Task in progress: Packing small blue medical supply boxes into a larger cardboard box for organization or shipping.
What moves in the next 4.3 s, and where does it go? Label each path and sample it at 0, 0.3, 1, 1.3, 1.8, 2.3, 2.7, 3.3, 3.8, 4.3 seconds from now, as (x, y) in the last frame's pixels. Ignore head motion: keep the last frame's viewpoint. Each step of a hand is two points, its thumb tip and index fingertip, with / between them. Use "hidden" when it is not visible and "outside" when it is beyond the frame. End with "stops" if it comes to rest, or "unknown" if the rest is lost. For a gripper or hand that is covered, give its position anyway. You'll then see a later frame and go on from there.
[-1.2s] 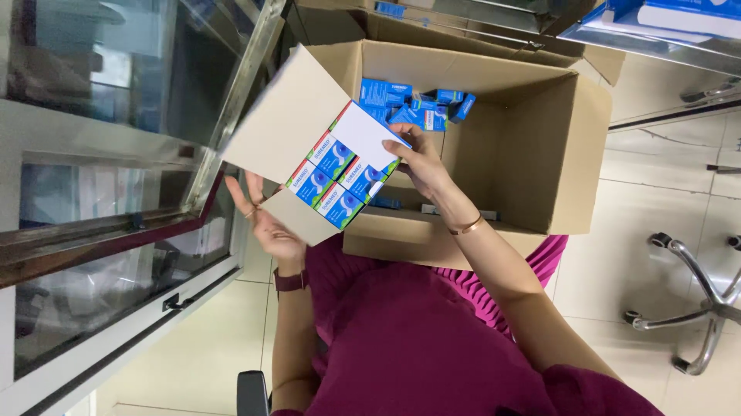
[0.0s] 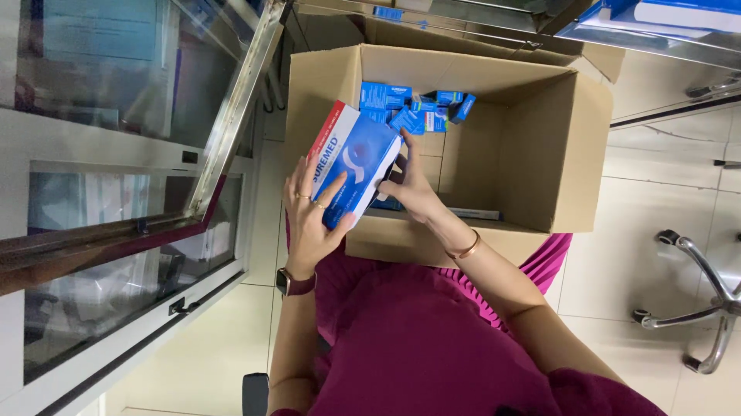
left hand: (354, 212)/(344, 176) (357, 209)/(348, 172) (363, 196)/(355, 161) (388, 146)/(387, 122) (399, 141)/(397, 122) (392, 167)/(396, 125) (369, 203)/(366, 158) (381, 199)/(375, 167) stops
right hand: (380, 188)/(404, 129) (379, 186)/(402, 126) (378, 186)/(400, 125) (380, 182)/(401, 122) (391, 161)/(400, 126) (391, 160)/(400, 128) (391, 168)/(399, 132) (383, 177)/(397, 135) (388, 173)/(400, 135) (387, 181)/(390, 163)

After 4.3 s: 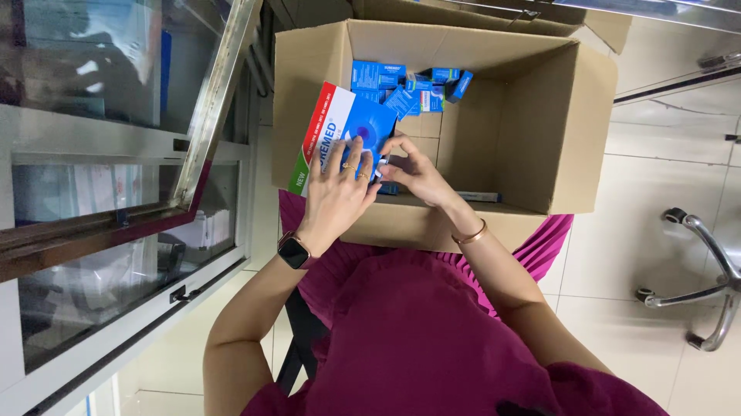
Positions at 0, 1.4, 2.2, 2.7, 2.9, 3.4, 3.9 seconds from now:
blue and white Suremed carton: (344, 146) (370, 132) hidden hidden hidden hidden hidden
left hand: (376, 186)/(365, 153) (384, 187)/(395, 133) unknown
right hand: (383, 168)/(386, 149) (416, 147)/(409, 133) (633, 155)/(617, 84) (577, 134)/(567, 99) (570, 132)/(558, 100) (558, 129)/(553, 98) (529, 133)/(559, 95)

